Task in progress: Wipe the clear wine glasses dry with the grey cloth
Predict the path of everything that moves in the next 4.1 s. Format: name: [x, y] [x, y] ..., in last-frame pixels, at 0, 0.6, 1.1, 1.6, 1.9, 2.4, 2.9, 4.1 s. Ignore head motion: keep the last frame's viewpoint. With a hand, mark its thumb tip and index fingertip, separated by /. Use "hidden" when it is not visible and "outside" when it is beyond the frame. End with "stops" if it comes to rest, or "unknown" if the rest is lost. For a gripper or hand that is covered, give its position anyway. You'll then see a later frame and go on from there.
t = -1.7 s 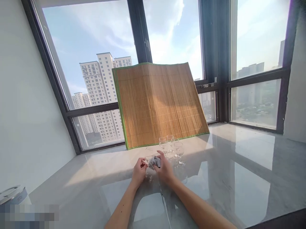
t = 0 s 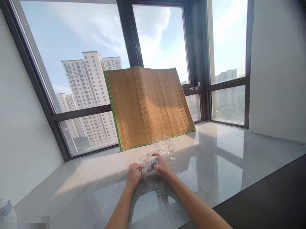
grey cloth: [151, 164] [152, 161] [153, 160] [154, 157] [155, 158] [156, 159] [156, 159] [149, 173]
clear wine glass: [148, 165] [148, 163] [149, 161] [149, 159] [151, 160] [151, 161] [151, 160] [142, 161]
left hand: [141, 169]/[144, 167] [143, 168]/[146, 167] [143, 167]/[146, 166] [142, 164]/[145, 163] [143, 165]/[147, 164] [144, 166]/[147, 165] [145, 167]/[148, 167] [142, 158]/[142, 159]
right hand: [155, 165]/[152, 156] [156, 160]/[154, 153] [156, 160]/[154, 154] [157, 154]/[158, 151] [158, 155]/[159, 151] [157, 156]/[158, 152] [157, 156]/[159, 150] [151, 162]/[151, 157]

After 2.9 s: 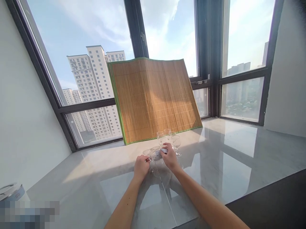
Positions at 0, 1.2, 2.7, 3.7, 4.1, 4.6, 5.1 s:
grey cloth: [160, 153] [153, 167] [154, 172] [153, 173] [152, 172] [160, 174] [167, 176]
clear wine glass: [155, 155] [146, 155] [144, 154] [144, 154] [148, 153] [162, 149] [163, 147]
left hand: [148, 161]/[151, 161] [146, 152]/[146, 153] [150, 155]/[149, 154] [149, 159]/[146, 156] [155, 158]/[154, 155] unknown
right hand: [161, 150]/[163, 145] [155, 157]/[155, 152] [151, 163]/[151, 152] [150, 169]/[148, 156] [150, 164]/[151, 149] [158, 148]/[163, 142] [161, 148]/[166, 143]

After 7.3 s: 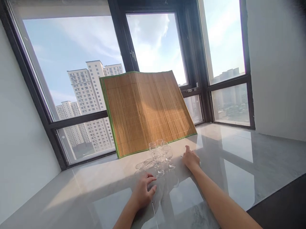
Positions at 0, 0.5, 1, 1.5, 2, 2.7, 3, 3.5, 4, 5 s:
clear wine glass: [158, 162] [158, 162] [149, 165] [123, 162] stops
clear wine glass: hidden hidden hidden [157, 161] [157, 161] [155, 162] [137, 171] [121, 170] stops
clear wine glass: hidden hidden hidden hidden hidden hidden [159, 156] [159, 156] [159, 156] [136, 183]
left hand: [155, 186]/[158, 180] [165, 191]/[163, 173] [157, 187]/[157, 179] [133, 173]/[130, 170] [152, 176]/[152, 169] [164, 188]/[163, 178] [145, 196]/[145, 187] [130, 183]/[127, 177] [129, 182]/[128, 181] [150, 210]/[146, 192]

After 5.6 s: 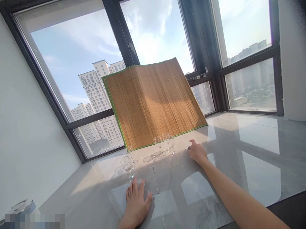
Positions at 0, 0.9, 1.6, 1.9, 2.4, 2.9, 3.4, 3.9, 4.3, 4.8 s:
grey cloth: [189, 149] [189, 148] [190, 148] [189, 149] [189, 149] [187, 150] [187, 149] [189, 153] [188, 154] [177, 156]
clear wine glass: [159, 144] [168, 163] [139, 153] stops
clear wine glass: [173, 149] [173, 149] [173, 149] [173, 149] [175, 156] [141, 160] stops
clear wine glass: [167, 141] [167, 141] [167, 141] [167, 141] [167, 141] [167, 141] [167, 141] [168, 141] [144, 164] [143, 168]
left hand: [149, 192]/[145, 180] [181, 195]/[177, 175] [153, 162]/[145, 160] [170, 166]/[168, 158] [183, 182]/[183, 168] [152, 172]/[148, 164] [171, 169]/[168, 160] [179, 156]/[174, 150] [159, 188]/[155, 175] [150, 186]/[151, 191]
right hand: [192, 148]/[190, 142] [192, 148]/[190, 142] [193, 148]/[190, 142] [192, 148]/[189, 142] [192, 148]/[189, 142] [192, 148]/[189, 142] [190, 149]/[188, 142] [191, 144]/[195, 139] [191, 149]/[190, 142] [183, 156]/[178, 146]

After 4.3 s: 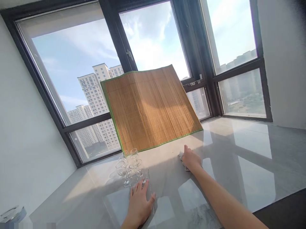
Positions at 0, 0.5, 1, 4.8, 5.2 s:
grey cloth: [183, 160] [172, 162] [163, 156] [168, 179] [168, 179]
left hand: [153, 195]/[149, 182] [144, 193]/[145, 198] [145, 194]/[145, 205] unknown
right hand: [186, 155]/[185, 147] [178, 162]/[173, 152] [168, 157]/[163, 145] unknown

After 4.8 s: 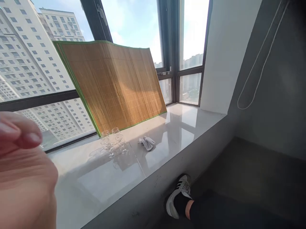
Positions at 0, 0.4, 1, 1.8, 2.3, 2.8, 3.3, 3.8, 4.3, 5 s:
grey cloth: [147, 143] [147, 143] [136, 142] [135, 140] [136, 138] [138, 134] [141, 132] [142, 132] [140, 136] [140, 136]
clear wine glass: [121, 147] [121, 147] [122, 143] [128, 141] [129, 139] [130, 138] [135, 139] [133, 137] [137, 140] [137, 140]

